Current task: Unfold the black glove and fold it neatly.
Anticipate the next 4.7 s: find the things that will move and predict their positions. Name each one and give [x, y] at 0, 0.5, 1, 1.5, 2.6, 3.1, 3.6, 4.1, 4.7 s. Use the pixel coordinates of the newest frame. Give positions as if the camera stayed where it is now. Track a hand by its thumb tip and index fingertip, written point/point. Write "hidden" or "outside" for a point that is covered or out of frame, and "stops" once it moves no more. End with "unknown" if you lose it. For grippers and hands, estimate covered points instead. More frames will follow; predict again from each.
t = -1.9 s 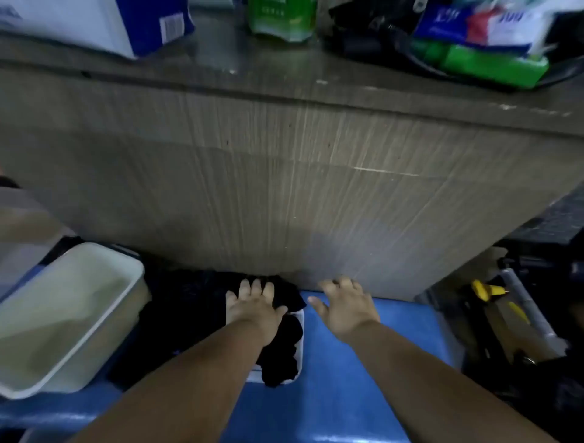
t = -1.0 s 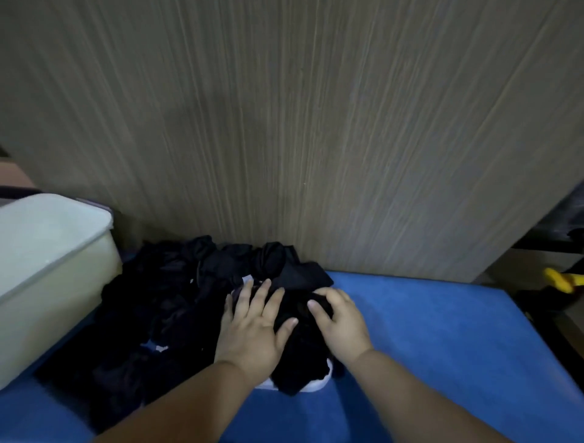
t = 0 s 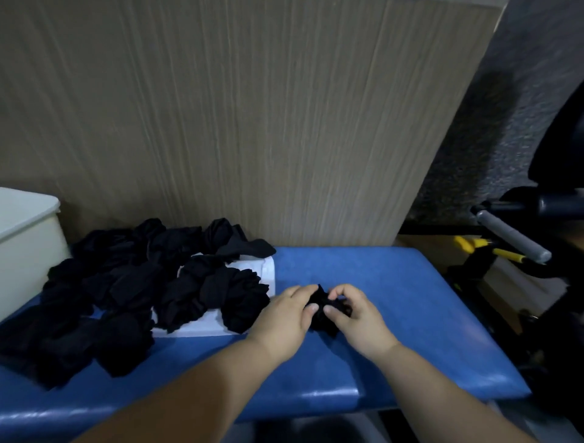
black fingerless glove: [326, 311] [321, 310] [321, 311] [326, 310] [333, 320] [334, 310] [340, 311] [346, 311] [351, 316]
left hand: [315, 300]/[316, 280] [313, 314]/[316, 290] [321, 321]/[323, 314] [320, 324]/[309, 320] [337, 300]/[322, 303] [312, 293]/[321, 286] [315, 289]/[331, 285] [335, 302]/[336, 284] [346, 309]/[337, 284]
right hand: [325, 310]/[328, 304] [325, 319]/[327, 301] [332, 319]/[351, 322] [338, 332]/[351, 326] [362, 341]/[361, 329] [366, 293]/[366, 311] [357, 316]/[354, 311] [363, 306]/[373, 301] [362, 307]/[364, 299]

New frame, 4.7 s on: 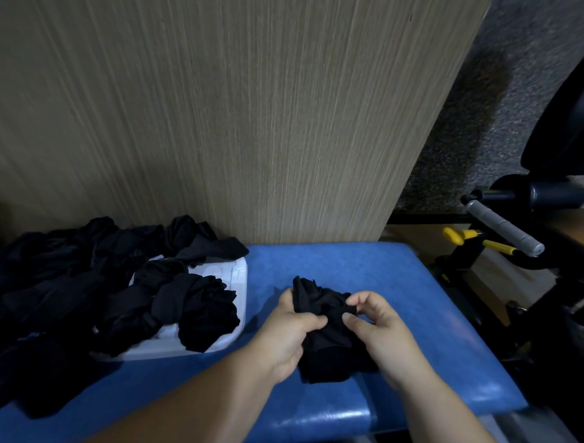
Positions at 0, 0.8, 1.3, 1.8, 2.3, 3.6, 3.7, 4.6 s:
black fingerless glove: [328, 332] [325, 336] [316, 336] [365, 323] [367, 320] [381, 316] stops
black fingerless glove: [209, 319] [209, 319] [209, 319] [209, 319] [209, 319] [255, 306] [269, 306] [308, 325]
left hand: [325, 321]/[316, 290] [317, 333]/[305, 297] [315, 340]/[302, 301] [363, 329]/[348, 295] [348, 320]/[334, 286] [238, 312]/[234, 286] [251, 310]/[254, 286] [294, 330]/[285, 328]
right hand: [343, 317]/[345, 309] [349, 327]/[338, 290] [322, 338]/[325, 298] [370, 327]/[370, 289] [367, 310]/[367, 278] [273, 304]/[282, 308] [285, 304]/[295, 310] [315, 351]/[314, 325]

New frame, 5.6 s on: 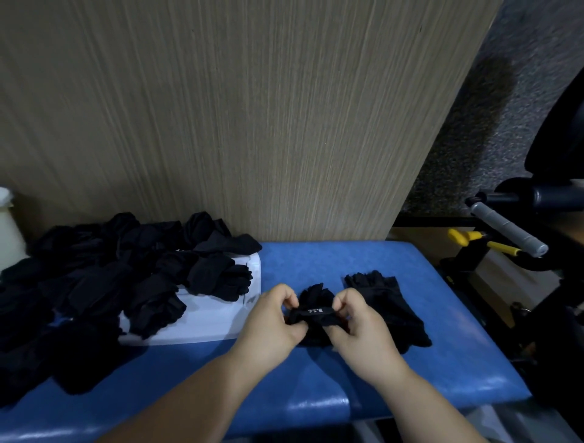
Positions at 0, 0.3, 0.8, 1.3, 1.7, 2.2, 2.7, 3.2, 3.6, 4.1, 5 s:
black fingerless glove: [391, 307] [391, 307] [391, 307] [391, 307] [391, 307] [391, 307] [391, 307] [384, 312] [382, 312] [345, 302] [341, 296]
black fingerless glove: [316, 315] [318, 312] [300, 314] [310, 305] [322, 299] [324, 310] [324, 311] [335, 309] [335, 309] [315, 308] [333, 306]
left hand: [304, 322]/[297, 311] [323, 314]/[315, 318] [292, 302]/[297, 302] [314, 295]/[316, 295] [306, 282]/[323, 290] [313, 292]/[319, 280] [317, 311]/[312, 282] [334, 312]/[340, 286] [336, 319]/[345, 300] [306, 277]/[308, 296] [323, 279]/[331, 286]
right hand: [328, 326]/[333, 315] [338, 325]/[329, 307] [336, 315]/[336, 311] [320, 298]/[315, 301] [343, 279]/[335, 285] [337, 290]/[330, 271] [326, 315]/[328, 285] [407, 297]/[416, 304] [382, 293]/[386, 290] [347, 287]/[343, 277] [354, 284]/[358, 269]

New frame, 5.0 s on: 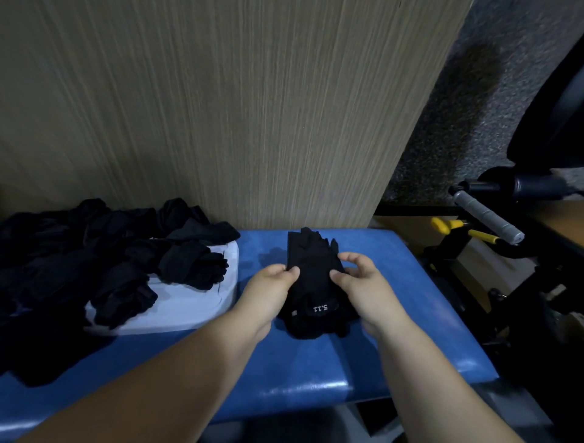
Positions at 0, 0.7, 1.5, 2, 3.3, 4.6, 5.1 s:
black fingerless glove: [315, 283] [311, 296] [306, 298] [309, 297] [317, 299] [312, 315] [335, 269]
black fingerless glove: [308, 294] [306, 304] [303, 305] [307, 304] [315, 307] [310, 318] [333, 273]
left hand: [298, 267]/[306, 273] [289, 280]/[284, 260] [288, 295]/[287, 268] [277, 315]/[305, 281] [291, 287]/[290, 257] [298, 300]/[275, 286] [327, 271]/[327, 267]
right hand: [330, 272]/[335, 256] [329, 282]/[324, 262] [322, 293]/[314, 273] [353, 317]/[327, 292] [331, 292]/[346, 296] [315, 315]/[334, 318] [347, 256]/[343, 270]

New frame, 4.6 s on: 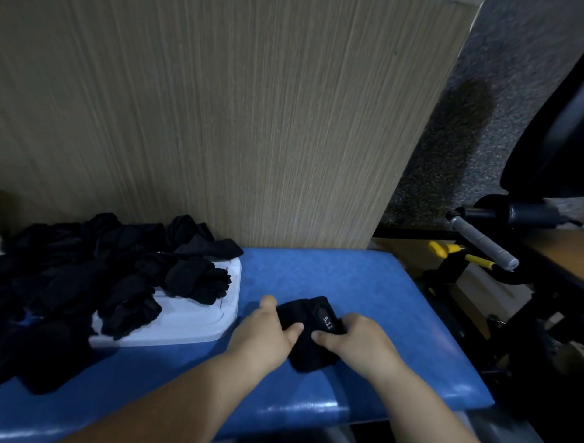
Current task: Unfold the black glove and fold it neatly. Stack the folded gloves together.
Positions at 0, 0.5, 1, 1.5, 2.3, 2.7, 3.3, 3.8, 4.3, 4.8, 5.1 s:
black fingerless glove: [311, 332] [333, 289] [359, 255] [352, 256] stops
black fingerless glove: [308, 336] [331, 292] [357, 258] [352, 258] stops
black fingerless glove: [197, 279] [197, 279] [197, 279] [197, 279] [197, 279] [197, 279] [199, 276] [237, 285] [313, 313] [309, 312] [309, 309]
left hand: [298, 317]/[275, 303] [327, 290]/[327, 286] [351, 254]/[335, 246] [346, 250]/[345, 232] [344, 256]/[334, 239] [282, 289]/[286, 271] [188, 306]/[179, 274] [237, 287]/[220, 291] [306, 300]/[308, 293] [305, 304]/[307, 288] [300, 294]/[303, 294]
right hand: [313, 333]/[333, 336] [346, 276]/[341, 290] [372, 247]/[378, 248] [359, 251]/[356, 235] [357, 249]/[357, 235] [321, 268]/[313, 270] [203, 289]/[209, 272] [245, 302]/[236, 293] [323, 312]/[316, 289] [324, 304]/[324, 303] [328, 293]/[319, 294]

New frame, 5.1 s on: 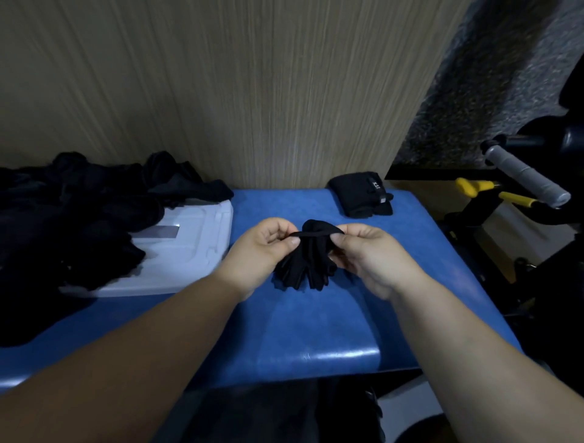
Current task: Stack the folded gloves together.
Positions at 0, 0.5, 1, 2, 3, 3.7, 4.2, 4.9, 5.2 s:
black fingerless glove: [308, 255] [300, 246] [309, 253] [317, 247] [327, 250] [333, 257] [334, 256] [320, 230] [318, 237]
left hand: [296, 238]/[299, 238] [289, 230]/[291, 232] [304, 227]/[305, 229] [300, 217]/[307, 211] [289, 209]/[302, 212] [304, 240]/[312, 230] [274, 240]/[299, 227] [282, 186]/[305, 202] [308, 203]/[311, 209]
right hand: [330, 236]/[319, 238] [325, 240]/[316, 233] [338, 240]/[321, 234] [327, 228]/[323, 226] [326, 218]/[329, 237] [332, 219]/[324, 226] [336, 218]/[327, 223] [329, 227]/[331, 215] [355, 213]/[349, 215]

